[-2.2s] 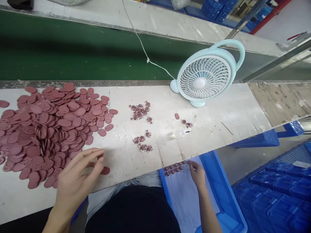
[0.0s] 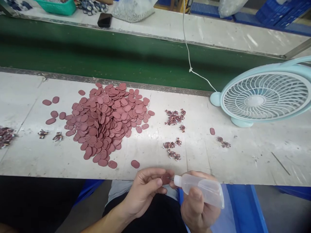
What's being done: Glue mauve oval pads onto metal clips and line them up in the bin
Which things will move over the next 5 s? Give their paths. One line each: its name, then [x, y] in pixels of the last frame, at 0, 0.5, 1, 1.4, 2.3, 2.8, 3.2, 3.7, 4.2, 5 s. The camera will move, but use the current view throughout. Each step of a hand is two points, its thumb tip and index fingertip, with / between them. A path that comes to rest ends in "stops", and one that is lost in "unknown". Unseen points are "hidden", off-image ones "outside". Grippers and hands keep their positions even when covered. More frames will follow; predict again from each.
translucent glue bottle: [201, 188] [207, 194] [208, 194] [212, 155] [209, 153] stops
mauve oval pad: [166, 179] [165, 179] [164, 179] [160, 175] [161, 175] [162, 179] [162, 179] [174, 181] [231, 195] [207, 192]
metal clip: [177, 157] [177, 157] [177, 157] [177, 157] [175, 182] [167, 179] [166, 177] [178, 179] [232, 196] [207, 193]
mauve oval pad: [136, 164] [136, 164] [136, 164] [136, 164] [136, 164] [136, 164] [136, 164] [136, 164] [137, 165] [143, 172]
left hand: [163, 180]/[164, 172] [163, 178]/[164, 171] [161, 179]/[164, 171] [157, 176]/[161, 168] [159, 180]/[160, 172] [161, 184]/[160, 180] [160, 184]/[160, 184] [155, 185]/[156, 176] [141, 168]/[139, 162] [144, 172]/[146, 164]
right hand: [192, 185]/[194, 175] [200, 192]/[199, 177] [204, 191]/[198, 174] [217, 155]/[212, 149] [175, 181]/[174, 178] [167, 182]/[165, 179] [166, 181]/[164, 179] [181, 181]/[178, 178] [235, 196]/[234, 196] [204, 191]/[207, 190]

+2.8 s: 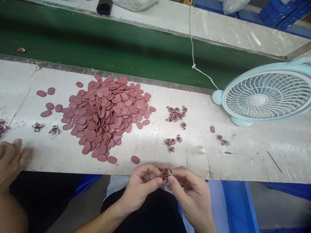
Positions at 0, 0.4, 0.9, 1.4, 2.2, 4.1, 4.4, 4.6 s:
translucent glue bottle: [209, 151] [209, 151] [209, 151] [209, 151] [209, 151] [207, 194] [210, 197] [211, 199]
mauve oval pad: [165, 175] [164, 175] [175, 176] [227, 190] [203, 187] hidden hidden hidden
metal clip: [169, 175] [167, 173] [179, 176] [228, 191] [203, 188] hidden hidden hidden
mauve oval pad: [136, 160] [136, 160] [136, 160] [138, 161] [145, 168] [166, 177] stops
left hand: [163, 180]/[161, 176] [162, 179]/[162, 180] [156, 181]/[157, 172] [141, 164]/[139, 158] [146, 168]/[147, 160] [163, 177]/[169, 169] stops
right hand: [168, 178]/[166, 175] [168, 177]/[166, 175] [182, 177]/[180, 174] [231, 192]/[230, 191] [201, 186]/[203, 185] [189, 195]/[196, 177] [197, 196]/[199, 178] [200, 197]/[201, 179]

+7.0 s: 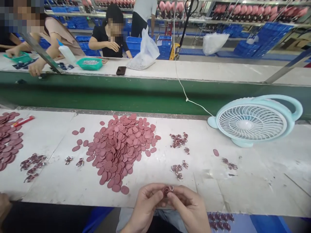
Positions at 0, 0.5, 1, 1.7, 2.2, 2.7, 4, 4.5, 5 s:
mauve oval pad: [166, 192] [168, 193] [170, 194] [171, 198] [172, 197] [172, 197] [243, 224] outside [235, 230]
metal clip: [169, 190] [170, 191] [171, 191] [170, 195] [170, 195] [171, 194] [250, 227] outside [238, 232]
left hand: [164, 191]/[165, 188] [167, 194]/[168, 200] [168, 195]/[169, 199] [168, 198]/[171, 204] [168, 197]/[172, 204] [169, 199]/[172, 204] [169, 195]/[171, 173] [154, 172]/[157, 168] [159, 170]/[157, 162]
right hand: [169, 193]/[166, 191] [169, 195]/[171, 197] [171, 198]/[174, 198] [173, 201]/[176, 201] [174, 200]/[176, 200] [175, 200]/[176, 198] [251, 230]/[248, 224] outside [232, 230]/[235, 228]

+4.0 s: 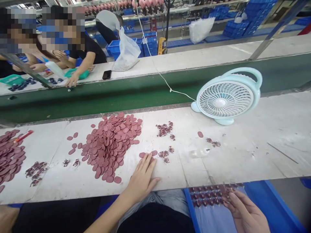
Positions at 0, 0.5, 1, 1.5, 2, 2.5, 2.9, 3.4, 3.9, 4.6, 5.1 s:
translucent glue bottle: [198, 153] [198, 153] [198, 153] [198, 153] [198, 153] [199, 163] [184, 169] [184, 183] [181, 184] [176, 183] hidden
mauve oval pad: [225, 192] [243, 206] [231, 204] [231, 202] hidden hidden hidden hidden hidden hidden hidden
metal clip: [227, 192] [245, 206] [232, 205] [232, 203] hidden hidden hidden hidden hidden hidden hidden
mauve oval pad: hidden [145, 156] [140, 153] [147, 166] [156, 182] [153, 178] [154, 178] [153, 180] stops
left hand: [157, 177]/[156, 158] [142, 160]/[145, 157] [143, 156]/[142, 150] unknown
right hand: [230, 195]/[231, 192] [242, 203]/[243, 204] [228, 204]/[231, 202] [230, 199]/[232, 200] [219, 166]/[201, 162] [196, 159]/[187, 156] [177, 166]/[172, 165] [170, 181]/[170, 172] [167, 183]/[170, 173] [169, 182]/[168, 172] unknown

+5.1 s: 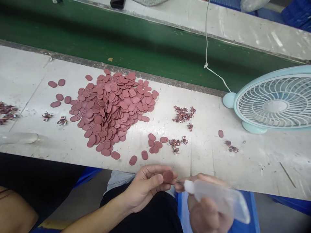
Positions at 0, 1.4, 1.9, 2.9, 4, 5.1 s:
mauve oval pad: [168, 177] [165, 174] [167, 178] [175, 175] [217, 191] hidden
metal clip: [184, 140] [178, 182] [172, 178] [180, 174] [218, 192] hidden
mauve oval pad: [164, 140] [164, 140] [164, 140] [164, 140] hidden [168, 176]
left hand: [164, 175]/[170, 169] [163, 178]/[165, 165] [165, 181]/[164, 175] [171, 177]/[172, 178] unknown

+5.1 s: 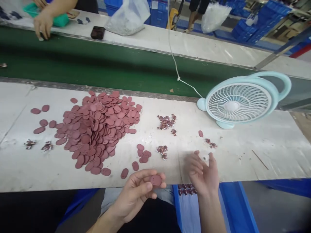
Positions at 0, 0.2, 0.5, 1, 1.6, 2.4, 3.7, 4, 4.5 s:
translucent glue bottle: [198, 159] [201, 170] [195, 189] [191, 190] [192, 193] [211, 158] [207, 158] stops
mauve oval pad: [155, 181] [155, 178] [155, 179] [154, 179] [155, 180] [150, 178] [148, 174] [153, 177] [155, 181]
metal clip: hidden hidden hidden hidden hidden hidden [177, 167] [168, 183] [159, 180]
left hand: [154, 182]/[156, 172] [154, 183]/[156, 172] [155, 185]/[156, 173] [155, 186]/[156, 173] [155, 186]/[155, 173] [148, 181]/[150, 172] [147, 177]/[149, 169] [151, 182]/[152, 173] [154, 188]/[152, 179]
right hand: [210, 153]/[202, 152] [206, 167]/[192, 164] [181, 185]/[183, 174] [179, 186]/[180, 174] [183, 191]/[182, 177] [225, 158]/[214, 151] [178, 171]/[176, 165] [169, 185]/[168, 172] [159, 184]/[156, 179]

